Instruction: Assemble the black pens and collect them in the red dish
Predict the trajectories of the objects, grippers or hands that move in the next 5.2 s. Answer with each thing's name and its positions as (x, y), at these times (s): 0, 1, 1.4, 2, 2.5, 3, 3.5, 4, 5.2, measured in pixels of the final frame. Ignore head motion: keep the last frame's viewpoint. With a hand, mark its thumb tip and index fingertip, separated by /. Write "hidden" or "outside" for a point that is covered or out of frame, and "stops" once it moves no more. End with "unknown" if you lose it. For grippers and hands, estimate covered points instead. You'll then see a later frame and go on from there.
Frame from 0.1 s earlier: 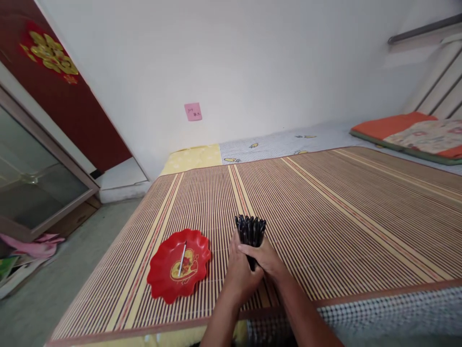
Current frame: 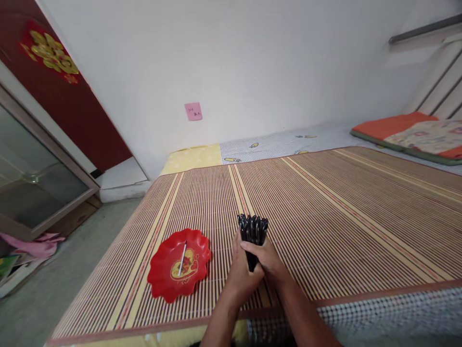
bundle of black pens: (253, 236) (241, 238) (236, 239) (242, 252) (240, 252) (239, 254) (236, 246) (235, 246) (223, 243)
left hand: (260, 263)/(251, 231) (256, 249)/(239, 231) (255, 248)/(244, 234) (247, 258)/(246, 243) (247, 251)/(245, 243) (246, 254)/(247, 247) (242, 244)/(238, 235) (244, 245)/(239, 235) (229, 235)/(229, 233)
right hand: (243, 243)/(242, 232) (233, 256)/(229, 240) (232, 255)/(224, 244) (241, 270)/(231, 256) (237, 265)/(229, 269) (236, 268)/(234, 274) (239, 246)/(239, 261) (238, 252)/(233, 257) (239, 248)/(236, 265)

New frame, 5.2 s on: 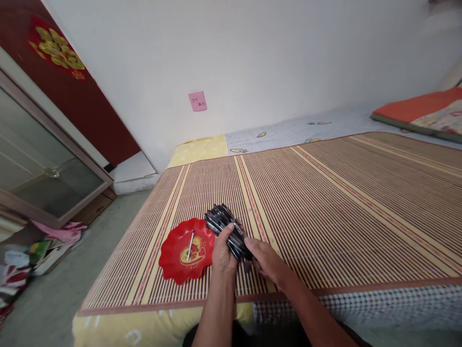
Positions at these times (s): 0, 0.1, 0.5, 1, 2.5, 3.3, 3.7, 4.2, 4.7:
bundle of black pens: (228, 231) (225, 230) (233, 232) (223, 233) (200, 247) (184, 243) (187, 239) stops
single black pen: hidden (245, 238) (253, 229) (245, 238) (223, 264) (230, 264) stops
left hand: (234, 224)/(234, 222) (230, 222)/(230, 222) (236, 223)/(235, 222) (235, 229)/(227, 227) (197, 249)/(180, 231) (155, 246)/(156, 241) (182, 242)/(173, 231) (172, 229)/(167, 222) (173, 218)/(178, 213)
right hand: (244, 236)/(241, 252) (244, 240)/(245, 248) (260, 232)/(262, 240) (237, 236)/(241, 242) (216, 268)/(219, 259) (223, 264)/(221, 260) stops

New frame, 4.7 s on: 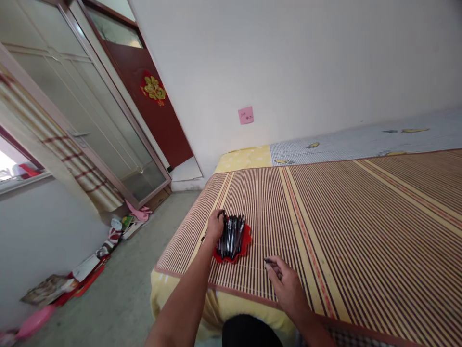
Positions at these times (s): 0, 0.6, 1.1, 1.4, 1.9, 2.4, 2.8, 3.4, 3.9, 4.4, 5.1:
left hand: (222, 214)/(226, 211) (219, 209)/(219, 212) (217, 219)/(215, 220) (217, 223)/(214, 221) (216, 219)/(214, 224) (218, 207)/(221, 213) (219, 204)/(224, 211) (216, 206)/(226, 210) (219, 231)/(216, 226) (221, 230)/(224, 225) (223, 215)/(226, 212)

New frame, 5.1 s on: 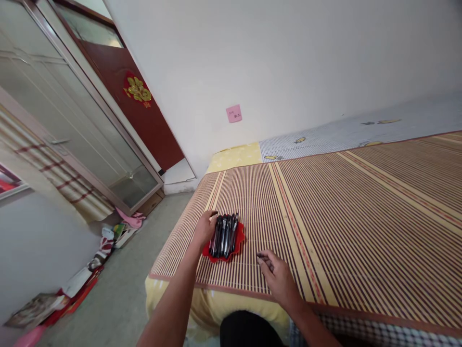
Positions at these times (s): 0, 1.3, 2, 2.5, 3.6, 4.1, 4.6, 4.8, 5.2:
left hand: (215, 216)/(218, 213) (227, 251)/(227, 250) (213, 241)/(214, 239) (211, 234)/(213, 232) (219, 247)/(221, 242) (216, 243)/(215, 241) (218, 246)/(217, 244) (220, 248)/(217, 244) (221, 249)/(219, 248)

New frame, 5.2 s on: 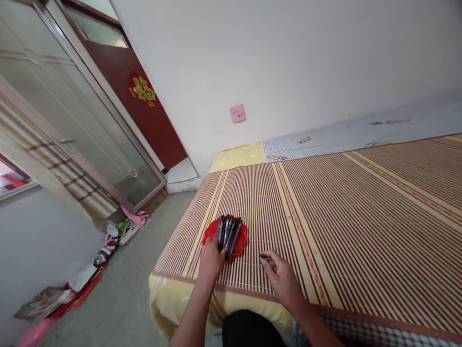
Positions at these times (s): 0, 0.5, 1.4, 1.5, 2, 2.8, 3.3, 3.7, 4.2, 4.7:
left hand: (223, 248)/(221, 247) (228, 245)/(223, 251) (237, 227)/(239, 217) (232, 223)/(232, 213) (225, 211)/(230, 213) (218, 216)/(223, 219) (219, 216)/(223, 222) (214, 219)/(218, 220) (215, 234)/(216, 230) (200, 282)/(224, 273)

